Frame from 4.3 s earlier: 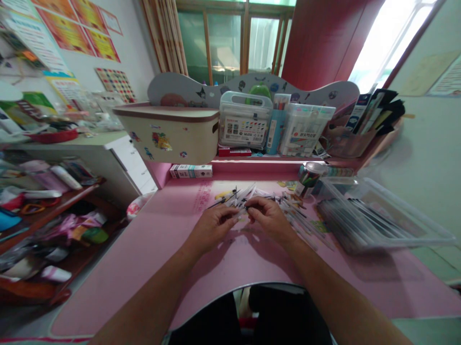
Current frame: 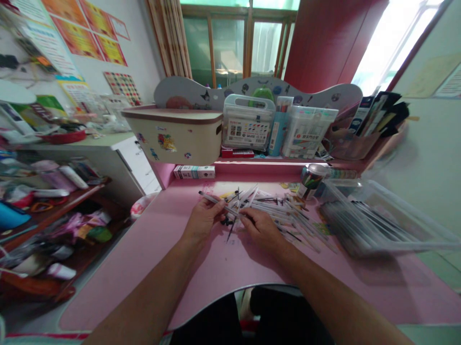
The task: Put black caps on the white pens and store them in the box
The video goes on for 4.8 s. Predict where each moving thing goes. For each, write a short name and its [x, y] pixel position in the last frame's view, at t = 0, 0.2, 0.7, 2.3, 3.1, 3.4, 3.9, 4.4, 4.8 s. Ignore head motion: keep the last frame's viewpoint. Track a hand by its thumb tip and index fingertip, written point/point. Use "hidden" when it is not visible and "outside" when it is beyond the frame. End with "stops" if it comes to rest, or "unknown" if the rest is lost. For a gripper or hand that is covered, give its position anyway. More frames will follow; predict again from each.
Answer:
left hand: [228, 202]/[222, 203] [231, 203]/[224, 203] [233, 203]/[228, 204] [236, 206]/[232, 203] [222, 198]/[221, 200] [216, 195]/[215, 196] [215, 206]/[221, 203] [218, 212]/[218, 217] [217, 215]/[217, 218]
right hand: [241, 222]/[234, 221] [242, 219]/[235, 220] [244, 221]/[236, 222] [389, 202]/[403, 213] [348, 195]/[344, 198] [256, 226]/[251, 231] [241, 222]/[238, 221] [244, 222]/[238, 221] [249, 216]/[244, 214]

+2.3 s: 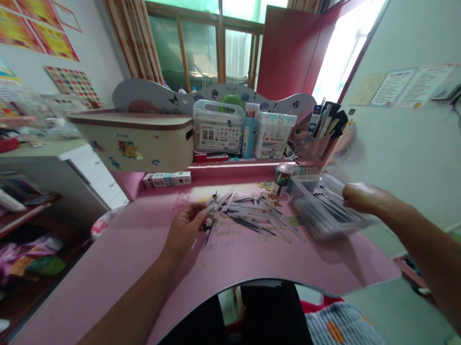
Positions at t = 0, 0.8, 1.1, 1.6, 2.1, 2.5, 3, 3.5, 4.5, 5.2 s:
left hand: [211, 210]/[207, 208] [196, 203]/[196, 206] [189, 201]/[189, 203] [191, 212]/[197, 209] [195, 218]/[195, 223] [194, 221]/[194, 224] [204, 214]/[210, 214] [200, 212]/[201, 213] [198, 217]/[197, 222] [196, 205]/[191, 198]
right hand: [341, 191]/[349, 200] [310, 188]/[307, 192] [233, 227]/[229, 232] [219, 226]/[216, 225] [222, 225]/[216, 225] [226, 218]/[221, 217] [226, 219]/[219, 217] [222, 218]/[215, 213] [222, 217]/[219, 214] [243, 193]/[242, 192]

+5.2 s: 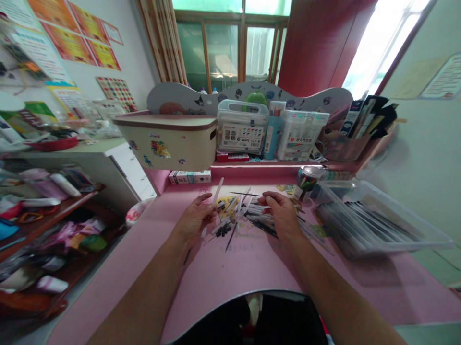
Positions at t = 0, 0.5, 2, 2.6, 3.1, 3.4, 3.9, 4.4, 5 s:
translucent white pen: [213, 204] [210, 205] [206, 207] [204, 211] [205, 213] [206, 207] [216, 211] stops
thin black ink refill: [245, 194] [240, 205] hidden hidden hidden hidden hidden hidden hidden
left hand: [217, 205]/[212, 197] [214, 207]/[211, 204] [202, 199]/[206, 201] [200, 199]/[205, 200] [202, 199]/[206, 201] [208, 202]/[211, 204] [222, 210]/[225, 206] [228, 211]/[228, 208] [229, 212]/[229, 209]
right hand: [265, 196]/[263, 195] [259, 201]/[255, 202] [242, 225]/[236, 228] [229, 233]/[228, 237] [229, 229]/[229, 233] [237, 225]/[233, 226] [240, 218]/[241, 213] [239, 217]/[239, 216] [239, 218]/[238, 215]

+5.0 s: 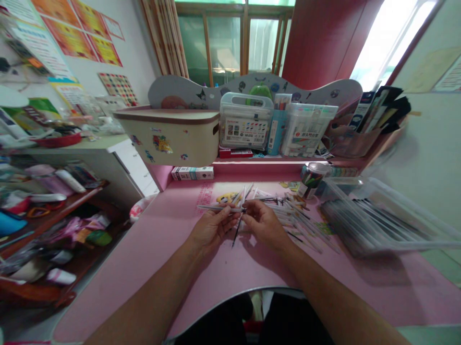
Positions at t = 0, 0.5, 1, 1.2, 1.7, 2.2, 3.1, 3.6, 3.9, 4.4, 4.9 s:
translucent white pen: [220, 208] [222, 209] [222, 210] [222, 210] [223, 209] [222, 210] [243, 193] [248, 190] stops
left hand: [231, 209]/[232, 206] [233, 210]/[233, 207] [235, 211]/[234, 208] [234, 211]/[233, 208] [235, 210]/[233, 208] [235, 212]/[235, 209] [222, 205]/[225, 202] unknown

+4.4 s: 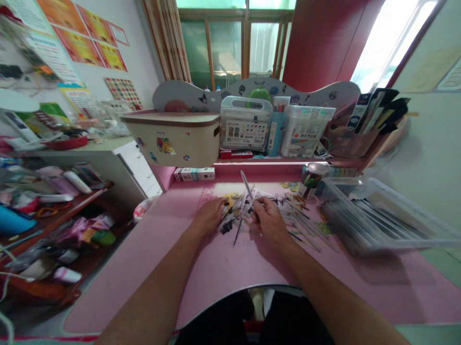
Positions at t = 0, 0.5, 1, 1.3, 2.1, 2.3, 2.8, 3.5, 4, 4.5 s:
translucent white pen: [249, 190] [250, 192] [240, 203] [244, 200] [229, 211] [229, 211] [230, 212] [239, 203] [321, 174] hidden
left hand: [224, 205]/[231, 204] [220, 211]/[225, 207] [219, 211]/[223, 209] [216, 202]/[216, 198] [217, 197]/[217, 205] [215, 196]/[217, 209] [217, 198]/[216, 212] [218, 195]/[221, 213] [233, 205]/[231, 220] [236, 209]/[230, 221]
right hand: [251, 201]/[254, 206] [250, 206]/[252, 208] [245, 218]/[244, 212] [247, 218]/[246, 215] [239, 220]/[231, 224] [239, 220]/[233, 226] [240, 220]/[242, 231] [249, 214]/[245, 201] [297, 192]/[290, 190] [373, 211]/[380, 216]

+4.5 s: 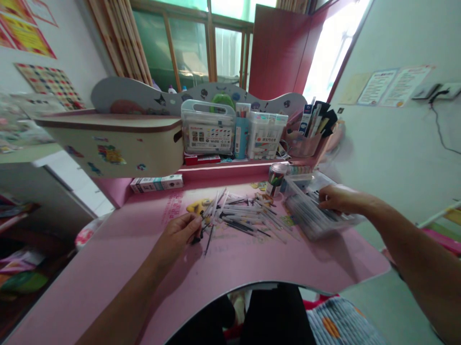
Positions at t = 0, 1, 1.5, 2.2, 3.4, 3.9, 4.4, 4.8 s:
translucent white pen barrel: hidden hidden hidden [222, 192] [174, 219] [202, 223] [204, 223] [207, 225]
thin black ink refill: [209, 241] [209, 241] [209, 241] [209, 241] [205, 247] [238, 214] [243, 219] [235, 220]
left hand: [204, 217]/[199, 231] [194, 209]/[192, 221] [194, 208]/[193, 219] [197, 211]/[195, 223] [182, 207]/[183, 204] [209, 220]/[211, 224] [209, 226]/[214, 222] [210, 231]/[217, 226]
right hand: [322, 201]/[326, 204] [235, 212]/[233, 218] [218, 218]/[217, 210] [235, 198]/[233, 198] [207, 239]/[204, 243] [226, 205]/[228, 200] [227, 217]/[226, 215] [224, 220]/[223, 216]

